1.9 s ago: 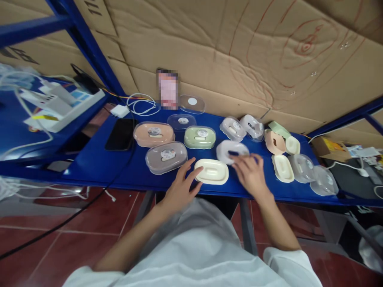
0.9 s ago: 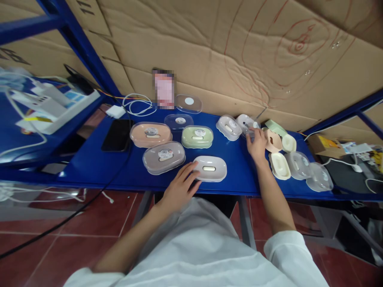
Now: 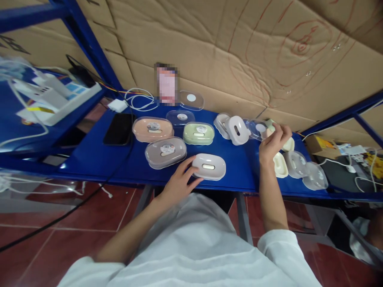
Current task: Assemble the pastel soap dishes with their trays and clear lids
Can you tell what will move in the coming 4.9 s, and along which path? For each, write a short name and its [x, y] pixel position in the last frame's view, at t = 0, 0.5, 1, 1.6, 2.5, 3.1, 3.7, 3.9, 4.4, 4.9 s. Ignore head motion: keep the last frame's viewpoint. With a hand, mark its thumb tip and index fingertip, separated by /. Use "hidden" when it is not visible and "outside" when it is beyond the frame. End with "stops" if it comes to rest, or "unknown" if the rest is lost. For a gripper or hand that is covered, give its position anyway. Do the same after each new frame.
lavender slotted soap dish: [209, 167] [208, 166] [208, 167] [206, 163] [215, 146] [218, 140] stops
clear lid with sticker: [258, 130] [254, 148] [214, 166] [206, 161] [215, 144] [219, 139] stops
lavender slotted soap dish: [238, 130] [231, 154] [231, 154] [231, 154] [231, 154] [232, 174] [217, 161] [217, 161] [218, 158] [225, 163]
cream oval tray: [280, 165] [280, 165] [280, 165] [280, 165] [280, 165] [280, 165] [280, 165] [277, 162] [239, 173] [224, 175]
clear lid with sticker: [180, 117] [180, 117] [180, 117] [180, 117] [180, 117] [186, 112] [195, 116] stops
left hand: [200, 178]/[199, 171] [200, 178]/[199, 172] [200, 178]/[199, 157] [198, 176]/[201, 161] [180, 129]/[186, 115] [182, 120]/[182, 111] [189, 122]/[192, 113] [193, 121]/[194, 109] [209, 168]/[211, 165] [216, 172]/[220, 171]
right hand: [275, 132]/[272, 123] [278, 151]/[275, 140] [224, 179]/[219, 171] [216, 179]/[205, 169] [221, 156]/[225, 138] [235, 191]/[229, 180] [241, 168]/[244, 154] [271, 169]/[274, 165] [241, 187]/[237, 180] [227, 178]/[231, 165]

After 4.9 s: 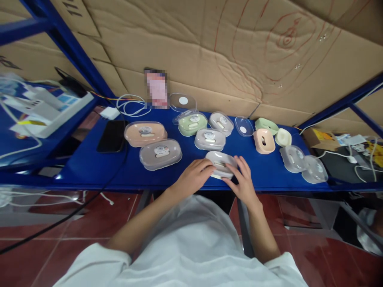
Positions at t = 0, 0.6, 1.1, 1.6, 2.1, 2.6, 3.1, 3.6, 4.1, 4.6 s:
lavender slotted soap dish: [221, 163] [214, 166] [214, 168] [216, 170] [214, 168] [244, 138] stops
clear lid with sticker: [244, 127] [244, 127] [238, 162] [218, 167] [215, 166] [245, 136] stops
peach slotted soap dish: [264, 141] [264, 141] [264, 141] [264, 141] [264, 141] [265, 139] [241, 164] [217, 170] [212, 165] [211, 165]
cream oval tray: hidden hidden hidden hidden hidden hidden [264, 137] [264, 139] [234, 170] [213, 176]
left hand: [211, 173]/[216, 172] [206, 179]/[209, 174] [206, 178]/[207, 175] [205, 177]/[210, 162] [205, 176]/[208, 160] [205, 177]/[209, 172] [202, 172]/[210, 164] [207, 178]/[213, 174] [204, 177]/[210, 168] [206, 179]/[213, 169]
right hand: [224, 178]/[226, 165] [238, 137]/[240, 133] [255, 157]/[254, 150] [232, 178]/[228, 163] [219, 183]/[214, 170] [251, 142]/[258, 133] [245, 185]/[241, 174] [258, 143]/[262, 140] [236, 186]/[232, 176] [220, 176]/[218, 163]

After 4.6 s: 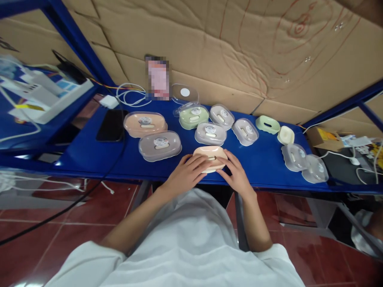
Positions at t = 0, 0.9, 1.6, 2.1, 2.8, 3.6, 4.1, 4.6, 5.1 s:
peach slotted soap dish: [210, 157] [212, 157] [208, 157] [211, 157] [207, 155] [207, 156] [237, 152] [239, 140] [239, 140]
clear lid with sticker: [186, 110] [186, 110] [204, 113] [213, 164] [209, 152] [208, 154] [237, 150] [239, 138] [239, 138]
clear lid with sticker: [184, 94] [184, 94] [184, 94] [184, 94] [184, 94] [184, 94] [184, 94] [181, 98] [194, 94]
left hand: [205, 172]/[213, 163] [204, 170]/[209, 162] [202, 170]/[207, 160] [202, 168]/[209, 154] [201, 167]/[206, 154] [201, 167]/[203, 157] [187, 129]/[190, 124] [177, 108]/[173, 105] [180, 102]/[180, 98]
right hand: [219, 169]/[217, 157] [219, 114]/[214, 109] [216, 111]/[209, 102] [222, 173]/[221, 162] [216, 168]/[210, 157] [217, 169]/[210, 158] [235, 164]/[237, 154] [260, 150]/[263, 138] [254, 148]/[255, 140]

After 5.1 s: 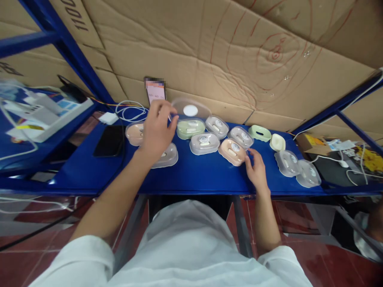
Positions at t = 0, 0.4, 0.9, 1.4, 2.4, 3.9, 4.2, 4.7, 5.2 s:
green slotted soap dish: [260, 133] [260, 133] [260, 133] [260, 133] [254, 131] [216, 172] [219, 169] [211, 167] [209, 168]
cream oval tray: [278, 142] [278, 142] [278, 140] [231, 160] [213, 169] [214, 185] hidden hidden hidden
clear lid with sticker: [190, 111] [201, 181] [200, 176] [195, 162] [196, 166] [186, 159] [187, 164] [209, 166] [209, 167]
left hand: [178, 118]/[178, 113] [182, 179]/[201, 175] [196, 190]/[198, 169] [191, 176]/[186, 155] [194, 178]/[192, 160] [205, 188]/[208, 183] [187, 176]/[193, 166] [211, 180]/[215, 175] [204, 183]/[207, 177]
right hand: [249, 156]/[249, 148] [256, 144]/[257, 136] [267, 143]/[271, 140] [237, 182]/[232, 173] [257, 133]/[258, 134] [220, 189]/[215, 181] [222, 183]/[224, 166] [215, 183]/[221, 163] [217, 182]/[218, 167]

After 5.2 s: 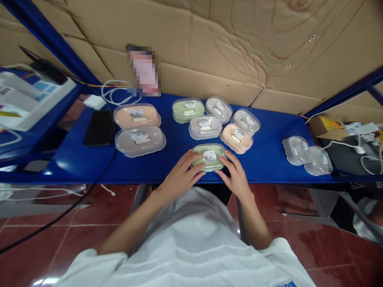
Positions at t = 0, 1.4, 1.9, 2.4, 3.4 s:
gray lidded soap dish: [140, 140] [140, 140] [140, 140] [140, 138] [178, 135]
left hand: [203, 173]/[207, 167] [200, 170]/[206, 156] [199, 170]/[207, 157] [161, 155]/[155, 137] [189, 112]/[189, 101]

